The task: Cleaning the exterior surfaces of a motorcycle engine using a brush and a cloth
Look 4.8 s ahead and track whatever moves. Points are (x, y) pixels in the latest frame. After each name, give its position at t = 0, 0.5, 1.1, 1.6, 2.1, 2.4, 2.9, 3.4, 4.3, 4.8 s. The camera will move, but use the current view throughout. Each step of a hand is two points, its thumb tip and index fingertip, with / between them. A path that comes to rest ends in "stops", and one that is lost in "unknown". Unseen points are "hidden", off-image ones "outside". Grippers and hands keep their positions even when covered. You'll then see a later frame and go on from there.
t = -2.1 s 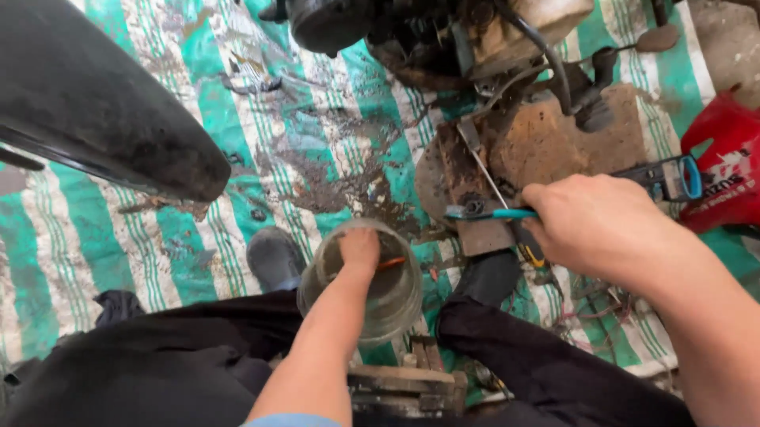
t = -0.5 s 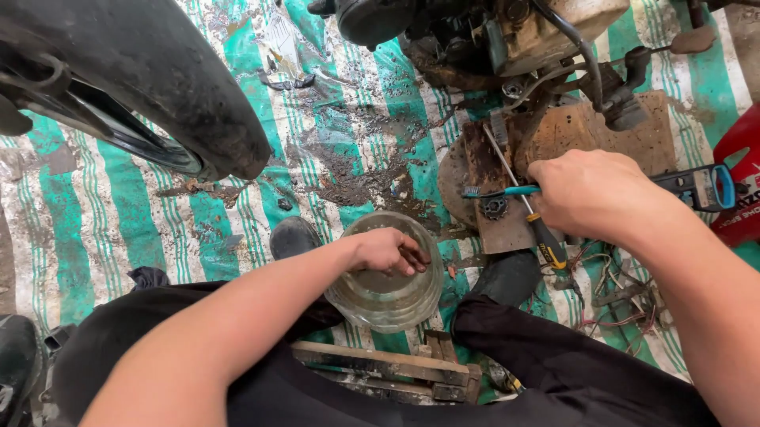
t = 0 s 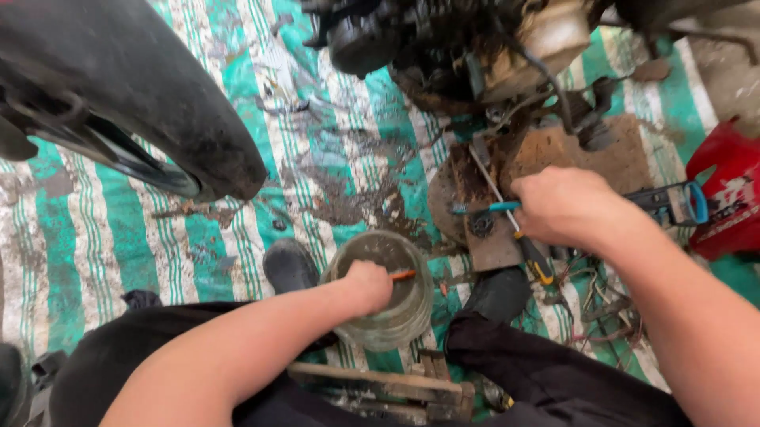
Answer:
teal and black toothbrush: (501, 206) (539, 211) hidden hidden (535, 194) (495, 205) (515, 242) (534, 259) (532, 224) (523, 217)
dark cleaning cloth: (141, 300) (141, 300) (141, 300) (142, 318) (163, 304) (131, 267) (362, 283) (400, 262) (397, 293) (407, 243)
left hand: (384, 292)/(375, 295) (377, 297)/(368, 278) (243, 271)/(245, 255) (159, 337)/(155, 336) (155, 301)/(157, 306) (138, 287)/(140, 274) (351, 290)/(350, 295) (385, 259)/(384, 256) (378, 288)/(369, 298) (397, 254)/(402, 246)
right hand: (521, 216)/(529, 212) (558, 221)/(563, 211) unknown

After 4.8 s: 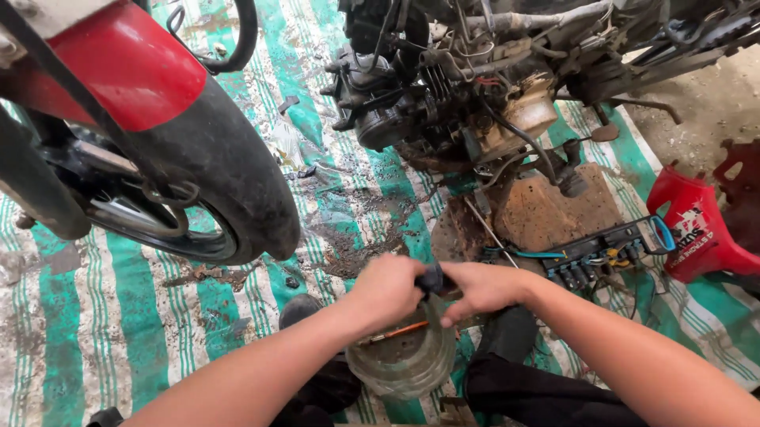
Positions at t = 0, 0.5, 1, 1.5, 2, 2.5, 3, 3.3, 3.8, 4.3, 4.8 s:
dark cleaning cloth: (432, 280) (387, 188) (408, 190) (415, 82) (405, 83) (397, 87) (375, 80) (381, 88) (351, 87) (352, 112) (353, 202)
left hand: (419, 293)/(421, 285) (390, 196)/(392, 180) (372, 195)/(363, 195) (397, 229)/(395, 226) (388, 240)/(387, 237) (384, 239)/(383, 236) (389, 247)/(386, 244) (391, 239)/(389, 235) (379, 256)/(377, 249) (384, 240)/(384, 228) (365, 222)/(368, 214)
right hand: (444, 324)/(430, 286) (411, 211)/(414, 189) (442, 195)/(442, 184) (422, 126)/(429, 101) (435, 131)/(433, 104) (430, 129)/(423, 111) (412, 112)/(404, 102) (411, 127)/(400, 120) (386, 116)/(387, 107) (359, 161)/(353, 164) (411, 188)/(400, 185)

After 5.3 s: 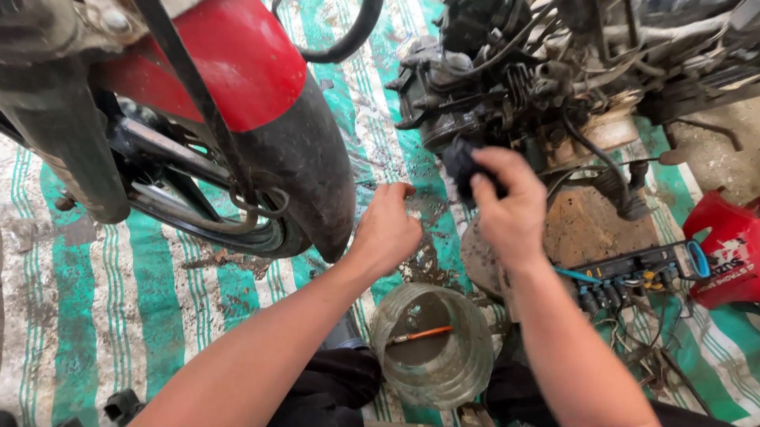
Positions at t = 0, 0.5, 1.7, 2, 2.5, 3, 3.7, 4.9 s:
dark cleaning cloth: (465, 168) (424, 348) (452, 124) (433, 122) (428, 119) (445, 117) (465, 116) (453, 103)
left hand: (405, 218)/(410, 193) (414, 247)/(422, 239) (420, 240)/(412, 219) (423, 249)/(416, 232) (428, 258)/(423, 240) (420, 263)/(411, 246) (440, 274)/(421, 258) (436, 274)/(414, 259)
right hand: (477, 177)/(475, 155) (433, 345)/(428, 342) (487, 143)/(462, 139) (421, 159)/(414, 155) (432, 156)/(423, 149) (453, 153)/(439, 139) (474, 171)/(457, 144) (449, 120)/(454, 116)

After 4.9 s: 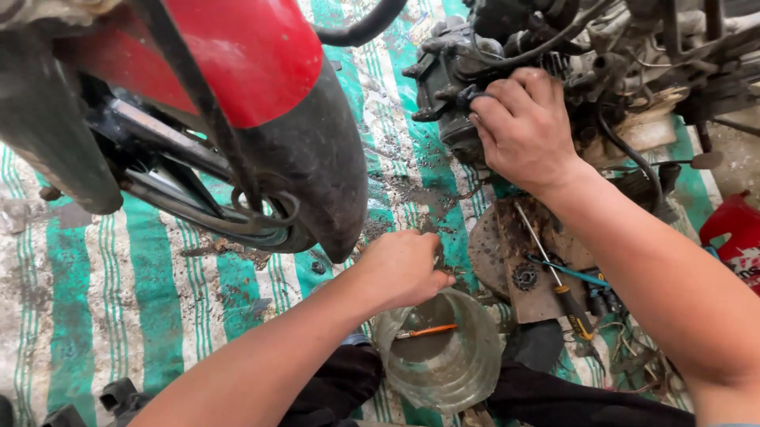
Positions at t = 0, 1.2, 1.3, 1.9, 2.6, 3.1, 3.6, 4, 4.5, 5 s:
dark cleaning cloth: (481, 93) (487, 49) (492, 48) (511, 57) (511, 52) hidden hidden hidden (485, 55) (513, 122)
left hand: (452, 277)/(428, 259) (454, 271)/(442, 255) (467, 275)/(439, 260) (458, 279)/(430, 263) (466, 290)/(440, 267) (426, 266)/(427, 264) (427, 234)/(422, 234) (449, 266)/(443, 261) (447, 298)/(439, 269) (447, 302)/(439, 266)
right hand: (475, 111)/(481, 107) (438, 95)/(444, 47) (478, 107)/(467, 63) (470, 111)/(480, 61) (488, 106)/(466, 40) (477, 102)/(471, 42) (466, 83)/(458, 29) (467, 99)/(467, 41) (433, 98)/(461, 42) (539, 101)/(552, 87)

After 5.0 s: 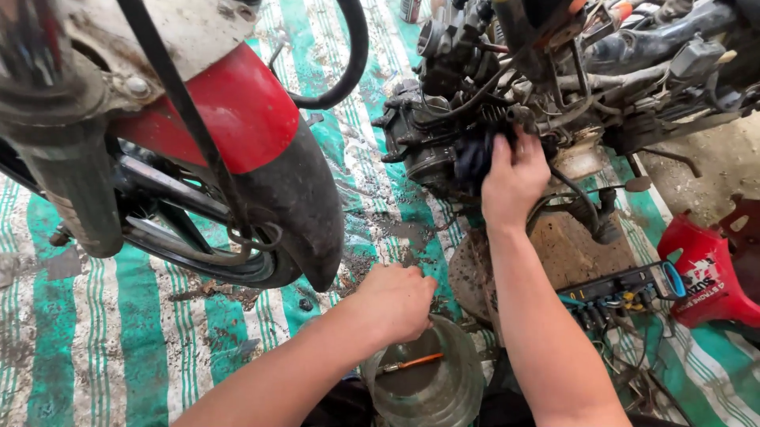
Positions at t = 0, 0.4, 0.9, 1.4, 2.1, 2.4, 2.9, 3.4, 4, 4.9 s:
dark cleaning cloth: (474, 159) (471, 133) (472, 125) (476, 160) (479, 115) (481, 109) (463, 148) (465, 140) (467, 142) (460, 127)
left hand: (429, 324)/(420, 292) (426, 318)/(417, 291) (429, 319)/(418, 290) (429, 320)/(415, 292) (428, 325)/(414, 295) (427, 334)/(414, 304) (427, 338)/(417, 305) (429, 336)/(418, 301) (427, 338)/(413, 305) (427, 296)/(417, 254)
right hand: (493, 141)/(503, 129) (462, 118)/(477, 120) (458, 124)/(471, 125) (479, 157)/(475, 161) (481, 142)/(471, 132) (485, 132)/(486, 123) (465, 169)/(468, 148) (466, 152)/(482, 125) (468, 138)/(460, 137) (459, 143)/(462, 129)

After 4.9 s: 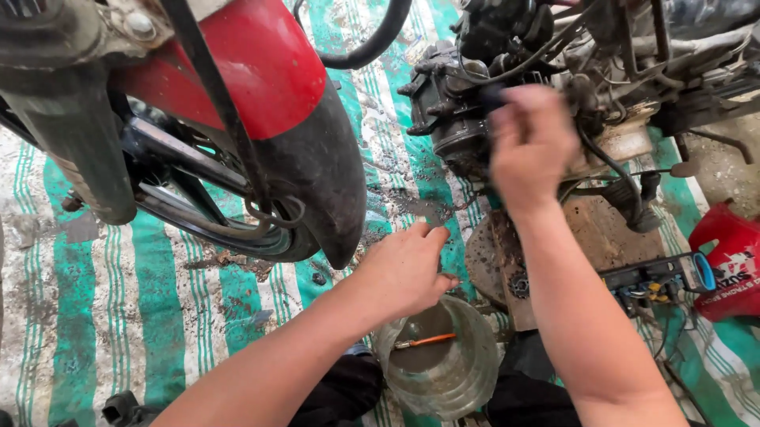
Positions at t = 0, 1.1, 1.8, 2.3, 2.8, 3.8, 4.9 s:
dark cleaning cloth: (495, 100) (518, 133) (449, 159) (443, 163) (451, 165) (460, 177) (445, 174)
left hand: (450, 280)/(440, 236) (448, 295)/(439, 260) (452, 323)/(444, 273) (426, 321)/(420, 278) (411, 328)/(401, 281) (424, 334)/(414, 285) (418, 361)/(409, 305)
right hand: (493, 117)/(497, 102) (512, 145)/(519, 123) (461, 161)/(487, 147) (445, 163)/(475, 151) (450, 168)/(478, 153) (468, 178)/(483, 161) (447, 181)/(467, 162)

